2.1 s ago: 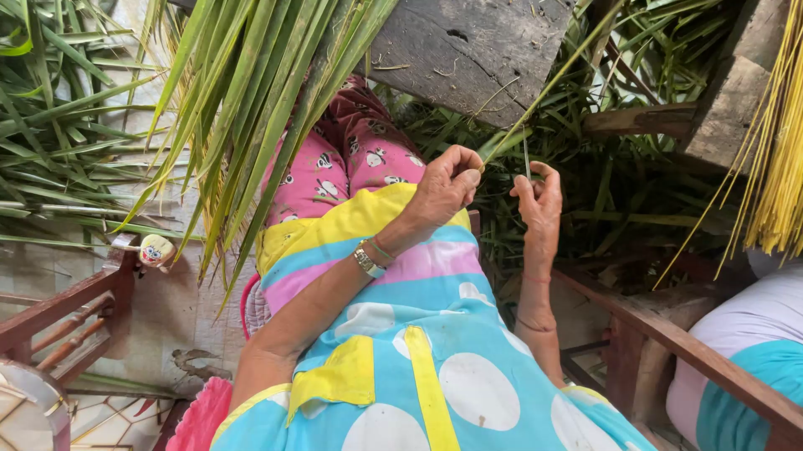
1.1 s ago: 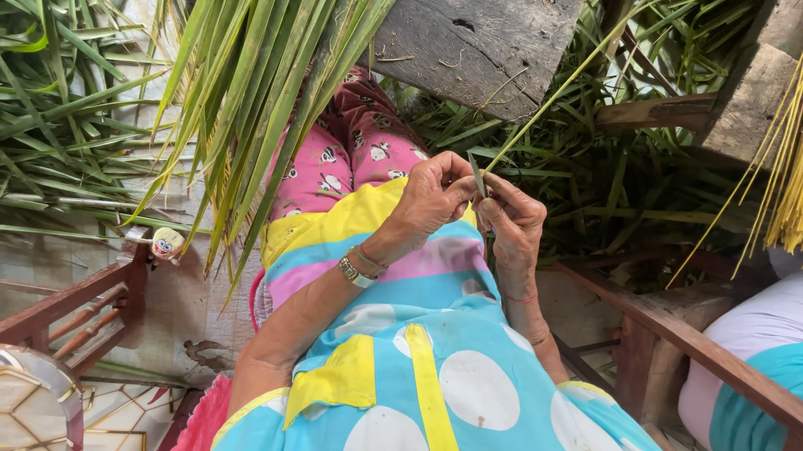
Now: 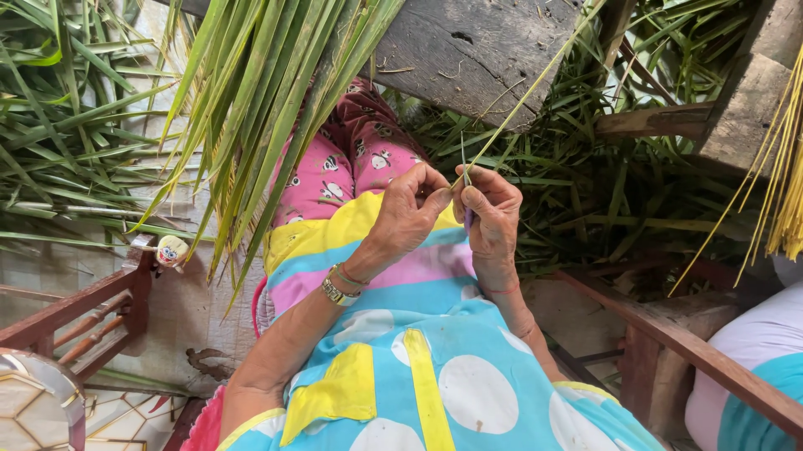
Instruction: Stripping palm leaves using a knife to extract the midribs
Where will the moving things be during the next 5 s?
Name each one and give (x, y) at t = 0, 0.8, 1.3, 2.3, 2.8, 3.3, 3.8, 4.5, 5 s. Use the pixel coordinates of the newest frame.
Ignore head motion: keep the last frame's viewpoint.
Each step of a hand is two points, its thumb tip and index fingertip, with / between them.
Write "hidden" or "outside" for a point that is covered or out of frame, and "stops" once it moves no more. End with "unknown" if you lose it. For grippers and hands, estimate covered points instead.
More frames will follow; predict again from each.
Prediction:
purple-handled knife: (467, 185) (472, 169) (472, 157) (561, 98) (615, 76) (597, 130) (452, 158) (482, 153) (503, 148)
thin palm midrib: (524, 98) (503, 112) (502, 101) (478, 144) (474, 130) (498, 55) (518, 77) (514, 93) (517, 108)
left hand: (452, 189)/(449, 189) (406, 223)/(405, 225) (376, 247)/(374, 252) (314, 281)/(312, 282) (252, 269)/(254, 265) (382, 181)/(388, 181) (446, 148)/(449, 149) (447, 165)/(450, 164) (393, 210)/(396, 211)
right hand: (463, 191)/(462, 167) (472, 168)/(469, 149) (470, 156)/(465, 138) (571, 70)/(562, 58) (627, 40)/(620, 38) (604, 101)/(599, 93) (455, 168)/(452, 144) (476, 151)/(475, 131) (506, 129)/(504, 111)

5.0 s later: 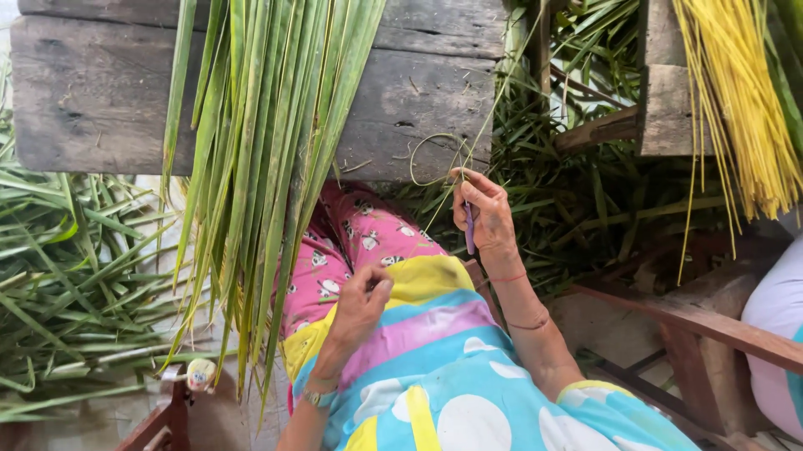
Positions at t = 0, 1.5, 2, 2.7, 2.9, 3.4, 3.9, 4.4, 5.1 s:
purple-handled knife: (465, 200) (479, 161) (502, 144) (528, 128) (533, 135) (535, 232) (537, 238) (448, 237) (456, 231)
thin palm midrib: (464, 165) (437, 194) (435, 204) (415, 229) (412, 218) (386, 172) (256, 171) (294, 273) (422, 237)
left hand: (386, 282)/(390, 281) (331, 358)/(333, 361) (306, 382)/(309, 381) (296, 387)/(302, 390) (302, 381)/(310, 376) (345, 320)/(351, 319) (369, 253)/(368, 251) (411, 229)/(404, 229) (413, 242)/(416, 242)
right hand: (462, 184)/(455, 170) (475, 145)/(466, 133) (499, 122)/(491, 113) (533, 99)/(529, 92) (529, 119)/(530, 124) (515, 230)/(529, 231) (533, 242)/(535, 238) (442, 242)/(430, 217) (447, 220)/(438, 207)

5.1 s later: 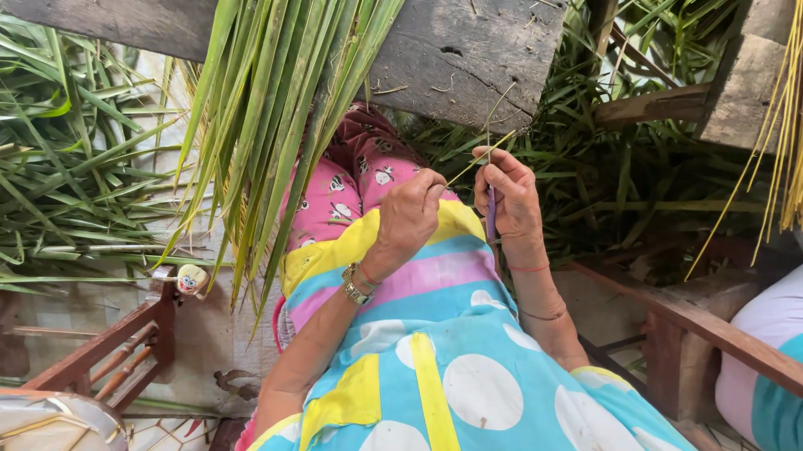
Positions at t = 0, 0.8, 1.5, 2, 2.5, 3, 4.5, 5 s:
purple-handled knife: (491, 182) (550, 154) (476, 188) (522, 163) (469, 192) (508, 175) (559, 155) (556, 150)
thin palm midrib: (452, 182) (458, 189) (465, 184) (468, 195) (471, 179) (467, 196) hidden hidden
left hand: (441, 185)/(444, 186) (437, 202)/(441, 204) (454, 194)/(457, 199) (456, 201)/(460, 204) (457, 194)/(460, 192) (453, 207)/(455, 211) unknown
right hand: (484, 168)/(476, 151) (556, 128)/(550, 119) (469, 198)/(466, 175) (516, 151)/(514, 139) (464, 202)/(465, 176) (505, 165)/(498, 155) (565, 120)/(561, 130) (555, 118)/(551, 129)

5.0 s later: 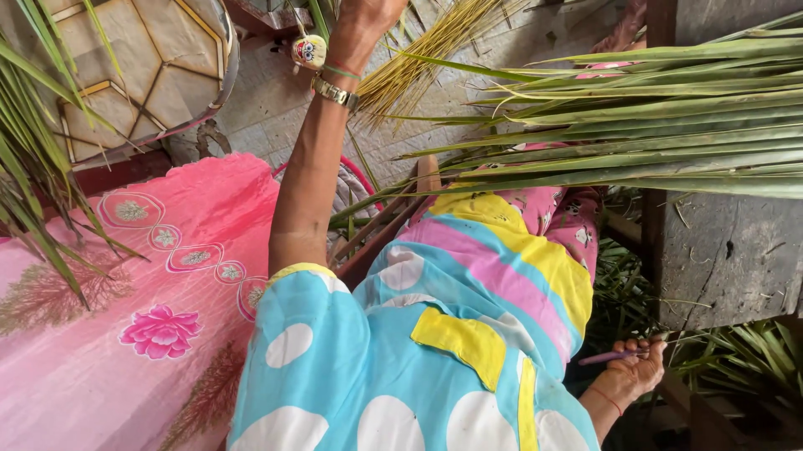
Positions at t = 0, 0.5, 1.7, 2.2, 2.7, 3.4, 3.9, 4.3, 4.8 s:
purple-handled knife: (637, 351) (616, 350) (587, 335) (582, 329) (597, 333) (699, 305) outside outside outside
long green palm leaf: hidden hidden hidden hidden (712, 204) (794, 272) outside (728, 264) (704, 303)
right hand: (666, 338)/(655, 340) (638, 335)/(630, 337) (601, 327)/(594, 319) (588, 319)/(583, 313) (614, 318)/(609, 314) (744, 298)/(714, 267) outside (765, 448)/(782, 423) outside

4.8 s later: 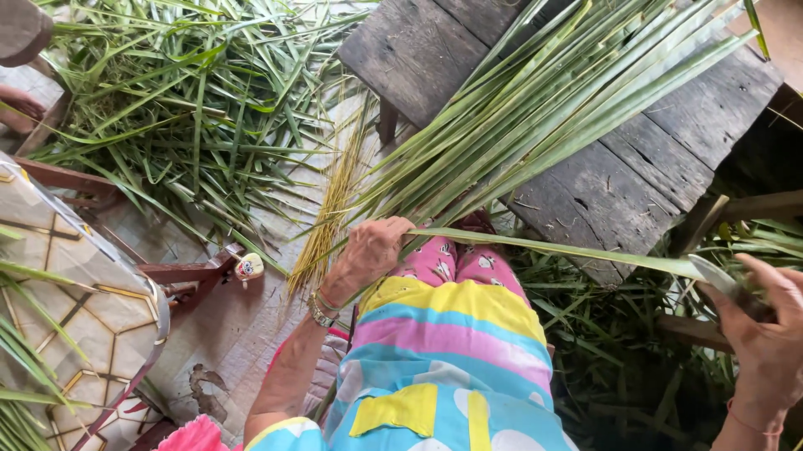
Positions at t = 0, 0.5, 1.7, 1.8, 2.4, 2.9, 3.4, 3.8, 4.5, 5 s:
purple-handled knife: (740, 294) (624, 289) (588, 323) (588, 323) (576, 307) (560, 284) (566, 263) (608, 247) (586, 252) (601, 247)
long green palm leaf: (546, 247) (665, 190) (668, 222) (667, 223) (606, 206) (595, 207) (600, 209) (590, 226) (549, 242) (533, 249)
left hand: (403, 234)/(409, 236) (494, 253)/(503, 252) (521, 274)/(516, 277) (520, 275)/(516, 278) (514, 268)/(507, 270) (513, 264)/(508, 267) (508, 271)/(504, 271) (471, 285)/(473, 286) (497, 255)/(494, 258) (477, 268)/(474, 271)
right hand: (708, 283)/(743, 259) (617, 307)/(624, 280) (564, 313)/(573, 296) (564, 313)/(572, 296) (555, 296)/(562, 280) (545, 274)/(549, 256) (553, 256)/(557, 240) (601, 236)/(606, 223) (581, 245)/(588, 229) (597, 236)/(599, 221)

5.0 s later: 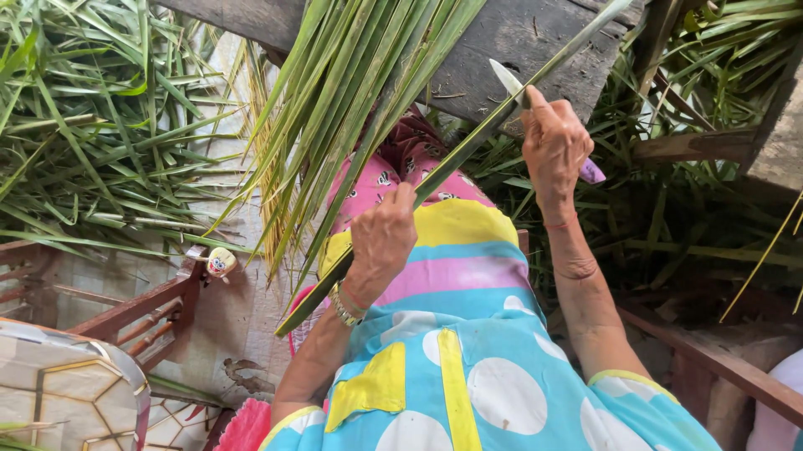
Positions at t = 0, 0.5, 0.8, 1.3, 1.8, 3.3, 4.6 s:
purple-handled knife: (540, 115) (587, 89) (628, 76) outside (511, 164) (562, 156) (540, 184)
long green palm leaf: (464, 150) (439, 171) (438, 159) (383, 115) (459, 122) (570, 122) (540, 97)
left hand: (409, 198)/(407, 202) (357, 232)/(348, 242) (321, 245)/(317, 250) (278, 228)/(279, 237) (427, 146)/(431, 147) (508, 172)/(508, 170) (486, 179)/(488, 174)
right hand: (531, 104)/(530, 85) (575, 72)/(584, 59) (621, 62)/(626, 51) outside (492, 156)/(485, 155) (546, 138)/(549, 152) (540, 192)/(535, 175)

